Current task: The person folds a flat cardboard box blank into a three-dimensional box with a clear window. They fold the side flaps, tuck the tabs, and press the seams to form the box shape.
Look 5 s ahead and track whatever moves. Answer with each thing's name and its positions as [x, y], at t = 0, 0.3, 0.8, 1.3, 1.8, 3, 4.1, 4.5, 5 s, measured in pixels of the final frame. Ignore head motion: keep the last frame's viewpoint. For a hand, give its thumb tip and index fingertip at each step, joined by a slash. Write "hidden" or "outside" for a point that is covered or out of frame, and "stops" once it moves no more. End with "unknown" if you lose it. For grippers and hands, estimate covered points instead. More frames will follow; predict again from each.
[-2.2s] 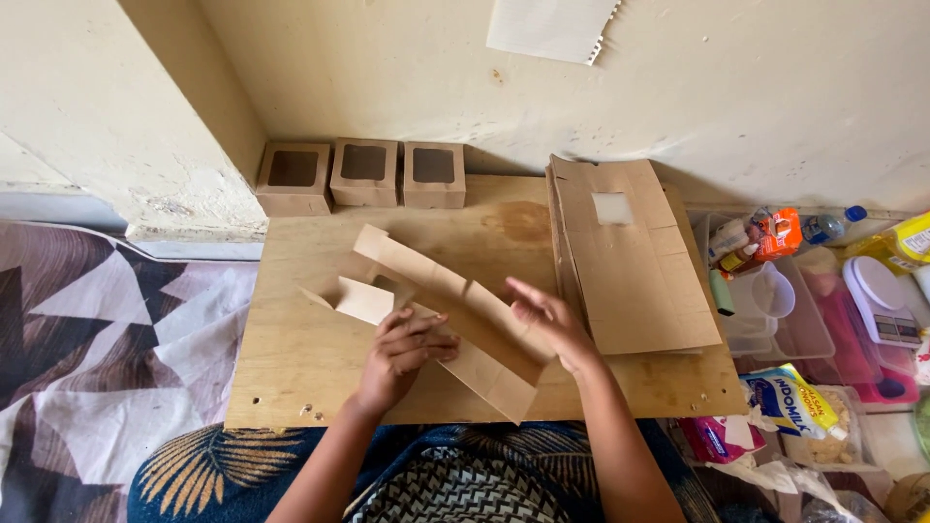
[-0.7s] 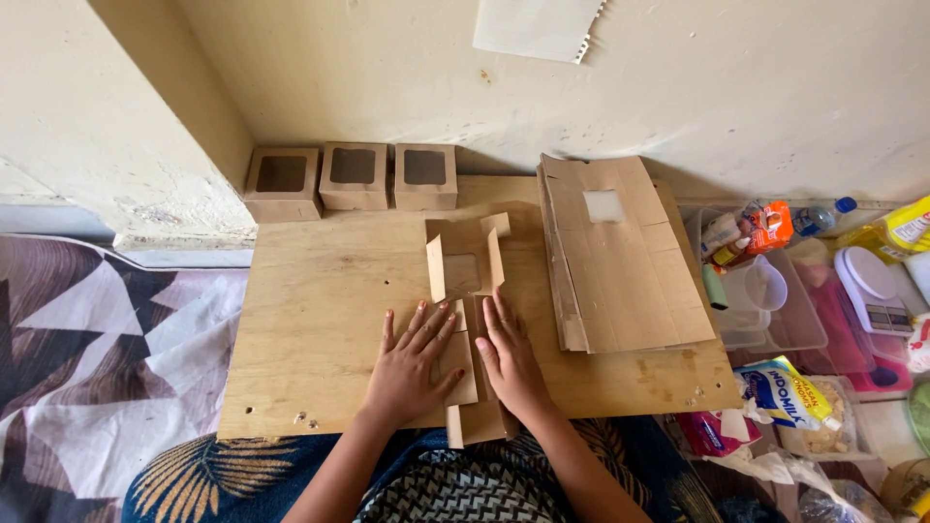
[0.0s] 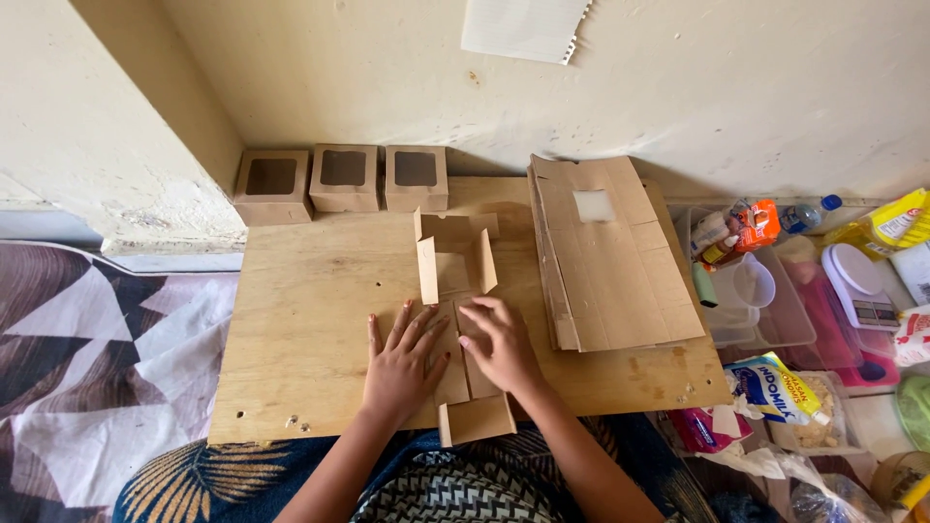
brown cardboard box blank with clear window: [462, 320] [461, 322] [448, 322] [450, 319] [451, 314] [448, 323] [443, 312] stops
left hand: [447, 356]/[449, 321] [450, 342]/[444, 329] [440, 313]/[435, 276] [440, 287]/[438, 273] [444, 277]/[394, 232] [435, 282]/[441, 246] [432, 338]/[430, 313] [431, 348]/[438, 309] [434, 366]/[442, 343]
right hand: [462, 338]/[460, 307] [478, 285]/[496, 252] [446, 305]/[446, 272] [446, 285]/[453, 281] [445, 270]/[496, 222] [449, 276]/[442, 240] [466, 359]/[457, 319] [447, 369]/[451, 324] [445, 364]/[456, 322]

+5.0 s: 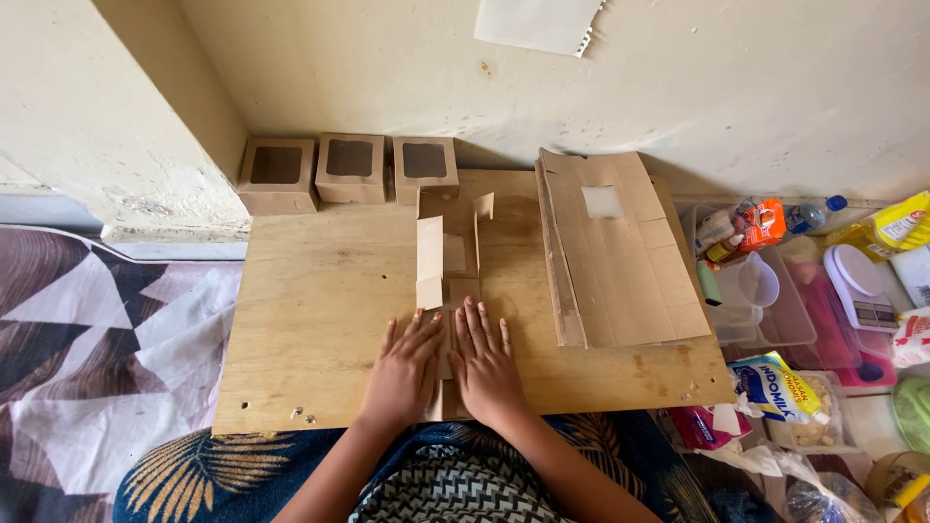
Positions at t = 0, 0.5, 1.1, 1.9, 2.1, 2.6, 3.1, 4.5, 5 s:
brown cardboard box blank with clear window: [450, 298] [449, 301] [448, 301] [455, 298] [425, 270] [403, 274] [394, 279] [379, 305] [366, 307]
left hand: [438, 353]/[446, 329] [450, 368]/[450, 325] [446, 368]/[448, 323] [402, 327]/[394, 287] [372, 314]/[361, 286] [389, 323]/[346, 289] [438, 263]/[443, 290] [454, 284]/[462, 334] [477, 304]/[466, 331]
right hand: [448, 351]/[460, 309] [450, 351]/[455, 308] [466, 345]/[459, 307] [492, 276]/[479, 255] [524, 279]/[490, 241] [499, 294]/[492, 274] [499, 300]/[490, 295] [498, 298]/[496, 291] [489, 305]/[486, 303]

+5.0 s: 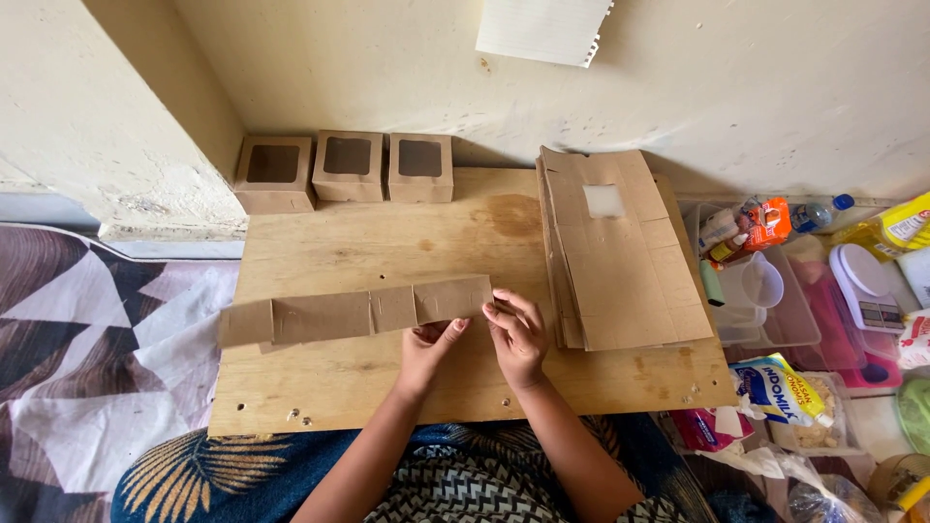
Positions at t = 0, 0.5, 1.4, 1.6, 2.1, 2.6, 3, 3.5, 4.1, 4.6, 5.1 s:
brown cardboard box blank with clear window: [363, 312] [361, 305] [362, 293] [362, 292] [362, 302] [360, 299] [361, 300] [361, 294] [359, 287] [359, 286] [356, 272]
left hand: [476, 309]/[465, 336] [468, 308]/[465, 326] [466, 312]/[463, 329] [466, 312]/[466, 327] [467, 309]/[470, 327] [460, 311]/[467, 318] [457, 309]/[454, 317] [452, 307]/[453, 307] [450, 305]/[452, 305] [448, 305]/[450, 302] [466, 312]/[449, 301]
right hand: [487, 310]/[485, 309] [468, 318]/[478, 297] [470, 318]/[474, 297] [472, 317]/[474, 296] [472, 316]/[476, 289] [474, 310]/[469, 300] [474, 307]/[472, 301] [483, 303]/[473, 296] [475, 302]/[473, 298] [473, 300]/[471, 299] [469, 303]/[465, 303]

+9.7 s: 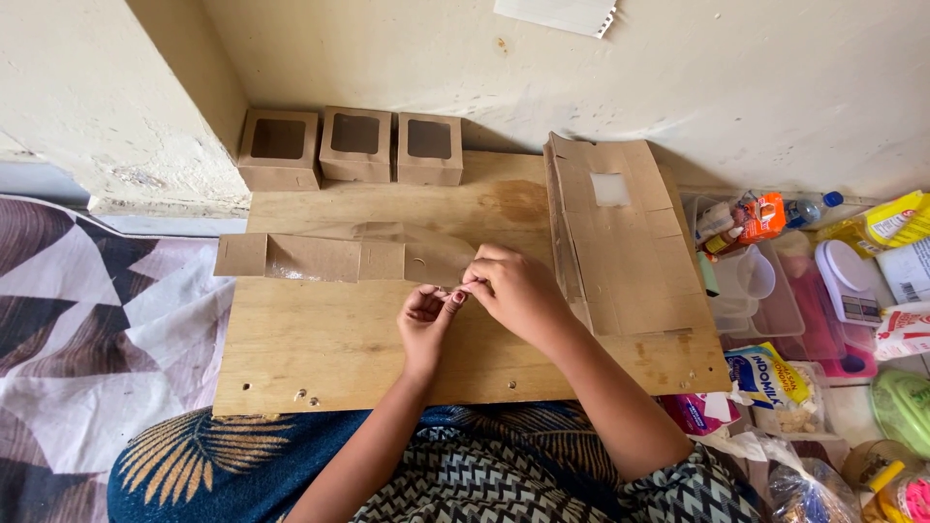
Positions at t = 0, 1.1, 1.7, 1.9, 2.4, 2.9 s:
brown cardboard box blank with clear window: [353, 257] [350, 265] [354, 276] [355, 274] [356, 278] [360, 328]
left hand: [462, 295]/[444, 289] [457, 290]/[451, 296] [467, 291]/[461, 298] stops

